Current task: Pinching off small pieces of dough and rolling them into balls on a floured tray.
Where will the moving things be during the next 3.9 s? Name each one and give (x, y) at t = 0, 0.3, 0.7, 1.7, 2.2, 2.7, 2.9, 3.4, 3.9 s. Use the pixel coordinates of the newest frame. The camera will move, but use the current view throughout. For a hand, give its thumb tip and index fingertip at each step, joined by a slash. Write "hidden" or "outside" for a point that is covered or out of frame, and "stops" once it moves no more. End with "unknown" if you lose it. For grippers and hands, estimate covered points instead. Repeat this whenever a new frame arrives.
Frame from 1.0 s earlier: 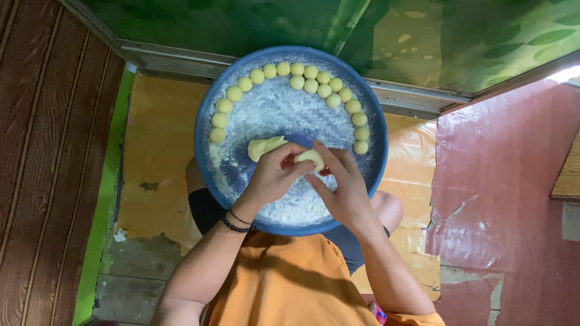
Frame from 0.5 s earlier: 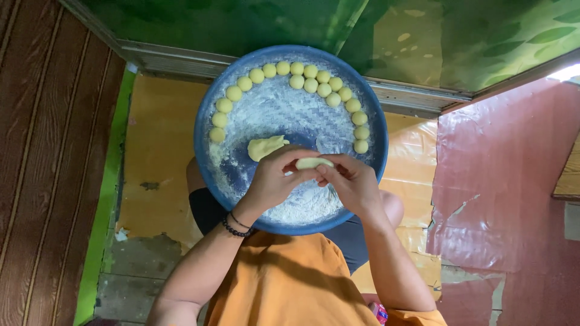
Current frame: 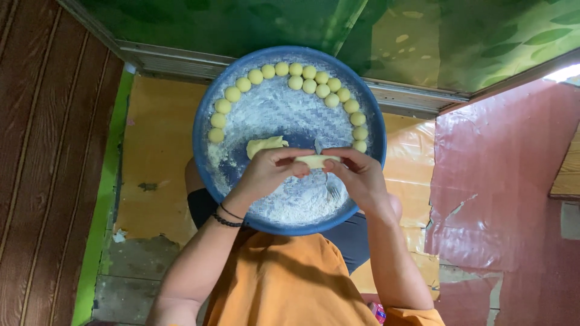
small pale yellow dough piece: (316, 161) (308, 159) (306, 156) (307, 162) (306, 165) (307, 161) (308, 159) (310, 164) (305, 145)
left hand: (307, 169)/(310, 154) (292, 158)/(297, 148) (283, 159)/(288, 147) (310, 167)/(309, 155) (307, 167)/(309, 160) (301, 171)/(303, 151) (295, 166)/(300, 150) (290, 163)/(296, 155) (292, 154)/(290, 135)
right hand: (329, 163)/(326, 153) (328, 160)/(324, 152) (331, 158)/(329, 150) (316, 170)/(312, 156) (318, 172)/(314, 161) (320, 170)/(319, 153) (323, 163)/(322, 152) (332, 163)/(328, 156) (320, 159)/(322, 148)

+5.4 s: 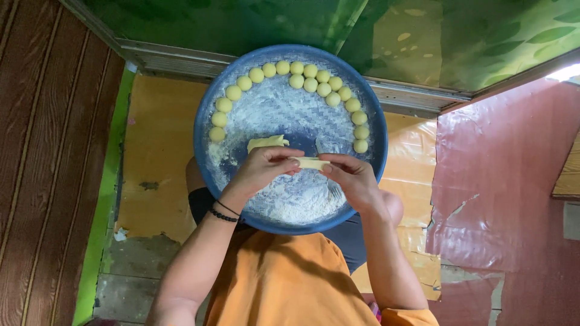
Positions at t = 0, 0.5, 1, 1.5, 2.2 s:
small pale yellow dough piece: (311, 163) (309, 157) (306, 154) (317, 147) (306, 166)
left hand: (297, 164)/(301, 154) (291, 162)/(295, 150) (282, 156)/(286, 145) (308, 174)/(312, 149) (311, 171)/(309, 165)
right hand: (327, 166)/(323, 157) (326, 164)/(325, 151) (334, 159)/(331, 150) (319, 158)/(325, 142) (312, 177)/(311, 165)

